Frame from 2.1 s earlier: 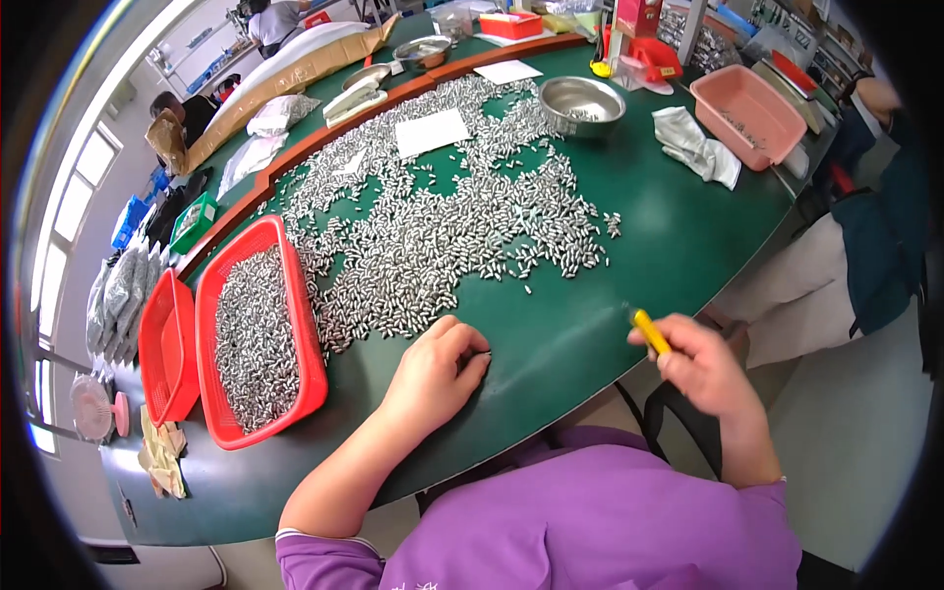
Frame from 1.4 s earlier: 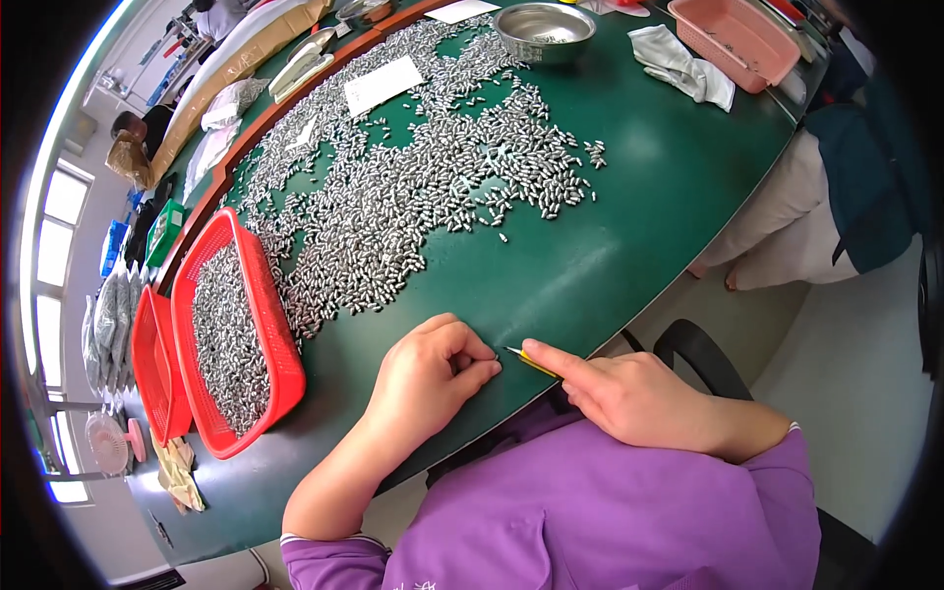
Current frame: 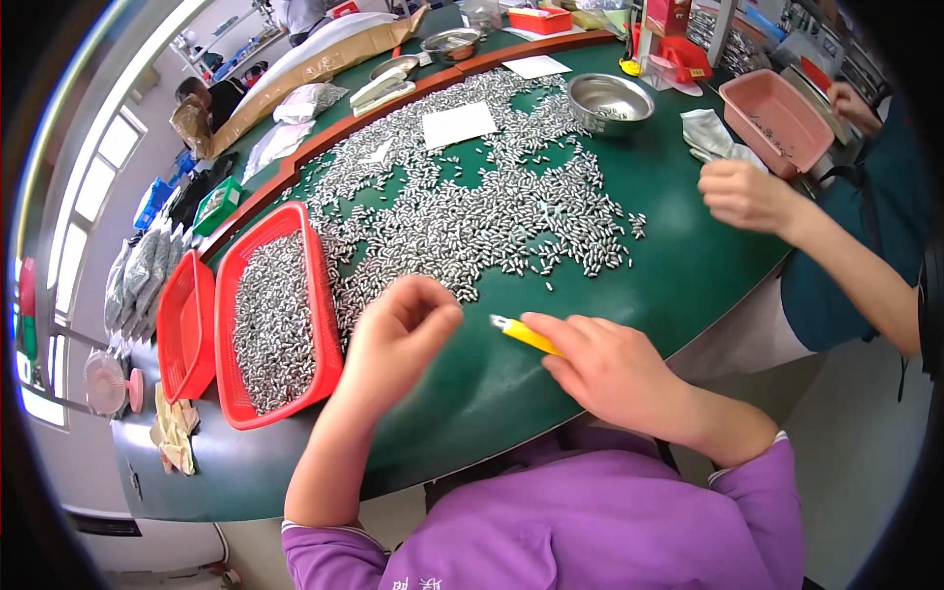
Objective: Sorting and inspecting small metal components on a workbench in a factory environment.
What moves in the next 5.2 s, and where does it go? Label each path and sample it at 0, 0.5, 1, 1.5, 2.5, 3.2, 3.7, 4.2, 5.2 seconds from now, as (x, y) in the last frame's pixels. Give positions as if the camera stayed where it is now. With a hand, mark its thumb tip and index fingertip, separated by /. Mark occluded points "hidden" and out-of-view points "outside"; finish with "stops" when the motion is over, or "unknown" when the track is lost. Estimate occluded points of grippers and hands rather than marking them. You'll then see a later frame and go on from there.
yellow utility knife: (531, 338) (468, 351) (468, 351) (468, 351) (468, 351) (468, 351) (468, 351) (458, 369) hidden
small handful of silver metal pellets: hidden hidden hidden hidden (443, 324) (432, 322) (437, 322) (383, 306) (413, 401)
left hand: (453, 311)/(449, 308) (410, 308)/(416, 294) (411, 313)/(423, 304) (429, 330)/(436, 322) (432, 324)/(440, 323) (426, 321)/(444, 320) (428, 321)/(445, 320) (378, 312)/(381, 305) (410, 413)/(402, 409)
right hand: (549, 366)/(535, 320) (467, 287)/(463, 275) (473, 290)/(468, 278) (458, 302)/(461, 290) (461, 289)/(449, 276) (451, 318)/(436, 307) (451, 318)/(441, 305) (476, 381)/(465, 355) (456, 412)/(424, 391)

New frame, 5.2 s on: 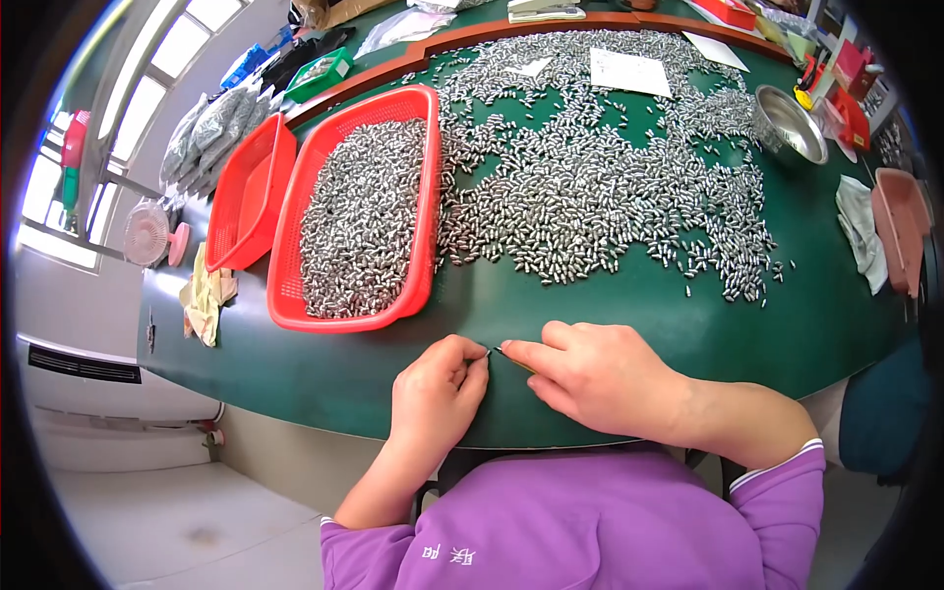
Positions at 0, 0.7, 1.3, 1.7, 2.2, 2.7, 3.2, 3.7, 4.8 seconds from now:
yellow utility knife: hidden (524, 365) (544, 370) (622, 218) (595, 213) stops
small handful of silver metal pellets: (490, 351) (494, 352) (496, 355) (542, 260) (549, 291) (542, 288) hidden hidden hidden
left hand: (481, 362)/(475, 356) (490, 362)/(475, 364) (489, 362)/(475, 359) (538, 270)/(543, 270) (541, 288)/(554, 284) (540, 290)/(563, 260) (542, 311)/(568, 253) (543, 310)/(563, 257) (522, 271)/(531, 211)
right hand: (537, 384)/(512, 350) (538, 382)/(515, 352) (539, 379)/(513, 351) (611, 228)/(606, 193) (563, 296)/(556, 277) (571, 280)/(575, 270) (560, 307)/(547, 292) (556, 308)/(551, 292) (579, 259)/(577, 240)

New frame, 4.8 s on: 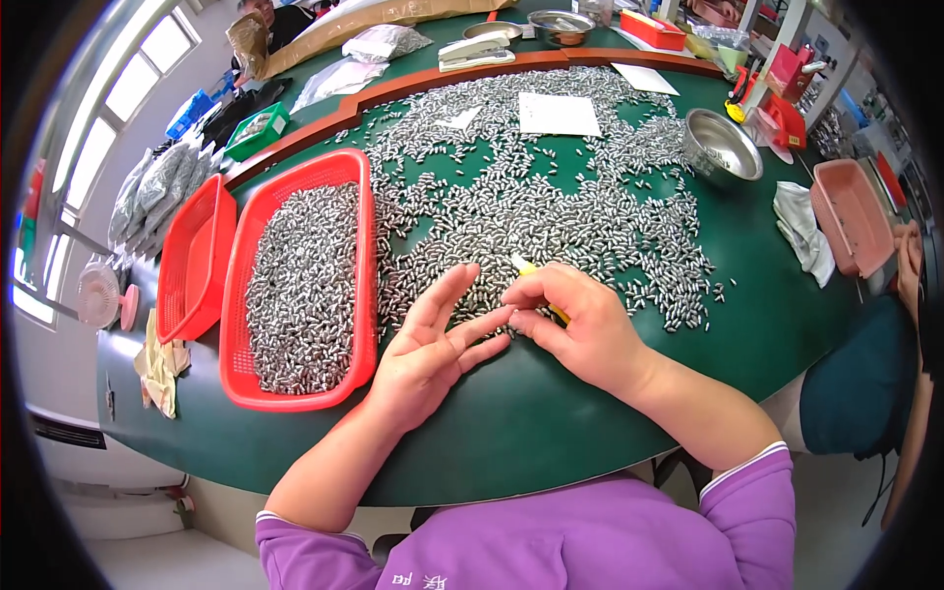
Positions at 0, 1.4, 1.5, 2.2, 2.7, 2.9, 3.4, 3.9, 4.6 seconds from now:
left hand: (464, 336)/(468, 272) (476, 343)/(495, 349) (476, 342)/(495, 349) (463, 333)/(473, 323) (479, 342)/(487, 336) (485, 346)/(490, 346) (487, 350)/(492, 349) (474, 335)/(490, 346) (466, 325)/(488, 348)
right hand: (518, 317)/(514, 299) (506, 349)/(499, 331) (506, 350)/(499, 334) (519, 348)/(517, 334) (512, 340)/(514, 328) (507, 352)/(509, 337) (507, 350)/(503, 339) (510, 343)/(502, 330) (524, 339)/(524, 329)

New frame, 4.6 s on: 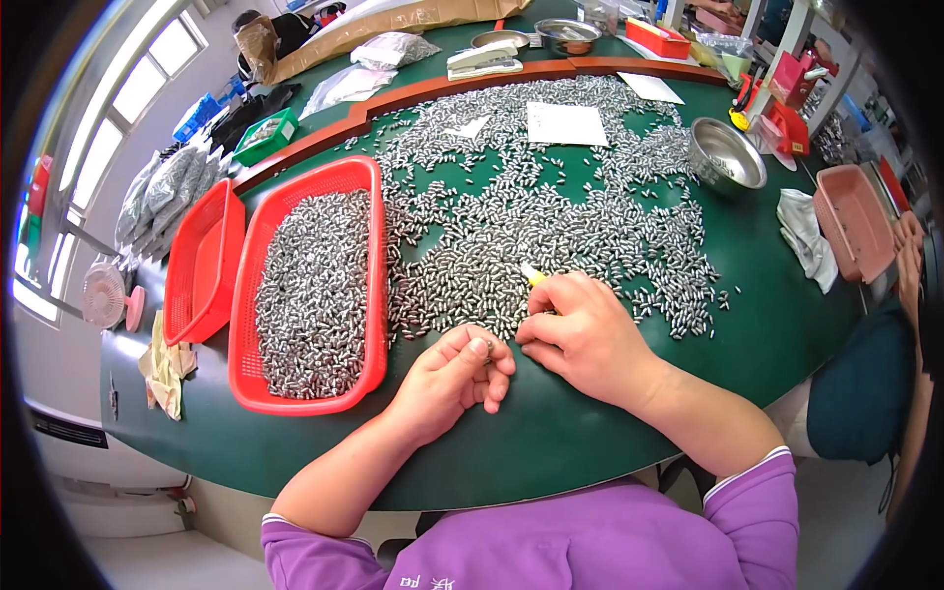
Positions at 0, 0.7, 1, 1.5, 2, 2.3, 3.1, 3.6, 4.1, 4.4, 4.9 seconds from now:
small handful of silver metal pellets: (488, 351) (496, 355) (500, 356) (506, 359) (479, 368) hidden hidden hidden (498, 344) (493, 349) (485, 357)
left hand: (475, 332)/(496, 355) (497, 360)/(504, 355) (490, 357)/(506, 355) (496, 361)/(501, 357) (505, 369)/(503, 366) (488, 355)/(489, 365) (480, 337)/(497, 350) (498, 358)/(503, 357) (482, 345)/(496, 349) (476, 344)/(486, 333) (475, 339)/(497, 340)
right hand: (532, 346)/(532, 336) (521, 352)/(518, 337) (514, 359)/(510, 349) (514, 367)/(511, 347) (518, 372)/(526, 356) (514, 384)/(524, 371) (519, 358)/(521, 345) (517, 356)/(513, 345) (524, 346)/(513, 335) (538, 339)/(538, 329) (536, 342)/(536, 331)

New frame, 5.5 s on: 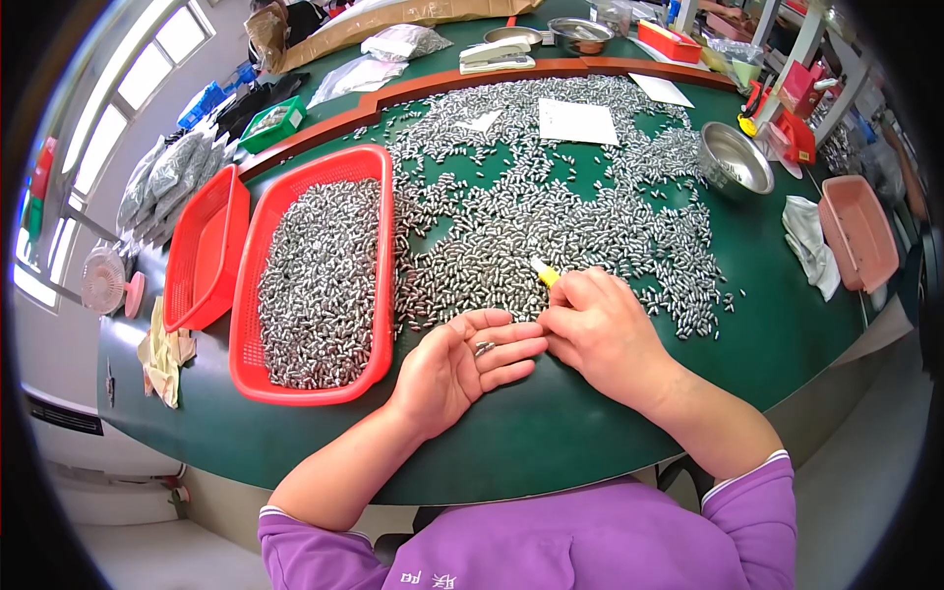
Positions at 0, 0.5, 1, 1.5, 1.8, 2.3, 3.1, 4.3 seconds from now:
yellow utility knife: (550, 277) (550, 277) (550, 277) (550, 277) (550, 277) (550, 277) (550, 277) (540, 351)
small handful of silver metal pellets: (484, 348) (491, 348) (498, 348) (505, 348) hidden hidden hidden (492, 367)
left hand: (464, 314)/(510, 314) (503, 350)/(510, 349) (507, 355)/(513, 358) (493, 341)/(513, 350) (502, 351)/(509, 353) (507, 357)/(505, 362) (488, 337)/(499, 341) (490, 383)/(478, 367)
right hand: (552, 338)/(553, 326) (535, 346)/(535, 335) (526, 357)/(520, 347) (551, 323)/(548, 307) (528, 355)/(522, 341) (529, 361)/(528, 350) (588, 265)/(598, 238) (551, 367)/(526, 336)

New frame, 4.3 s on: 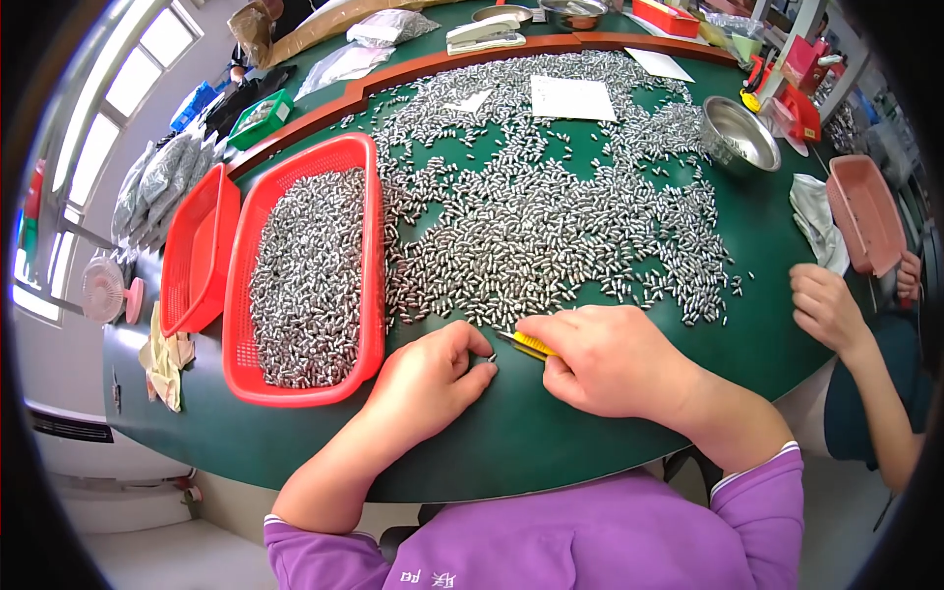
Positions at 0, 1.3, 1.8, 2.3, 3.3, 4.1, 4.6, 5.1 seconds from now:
yellow utility knife: (535, 345) (546, 375) (547, 376) (547, 375) (547, 374) (575, 284) stops
small handful of silver metal pellets: (490, 358) hidden hidden hidden hidden hidden hidden (484, 336)
left hand: (488, 375)/(476, 358) (485, 363)/(472, 362) (486, 365)/(472, 363) (486, 364)/(472, 362) (485, 367)/(472, 363) (482, 370)/(472, 359) (489, 372)/(483, 364) (480, 334)/(481, 338)
right hand: (550, 358)/(523, 325) (542, 379)/(509, 353) (543, 381)/(508, 356) (544, 382)/(509, 355) (540, 381)/(506, 354) (708, 153)/(692, 142) (731, 152)/(721, 145) (572, 283)/(571, 271)

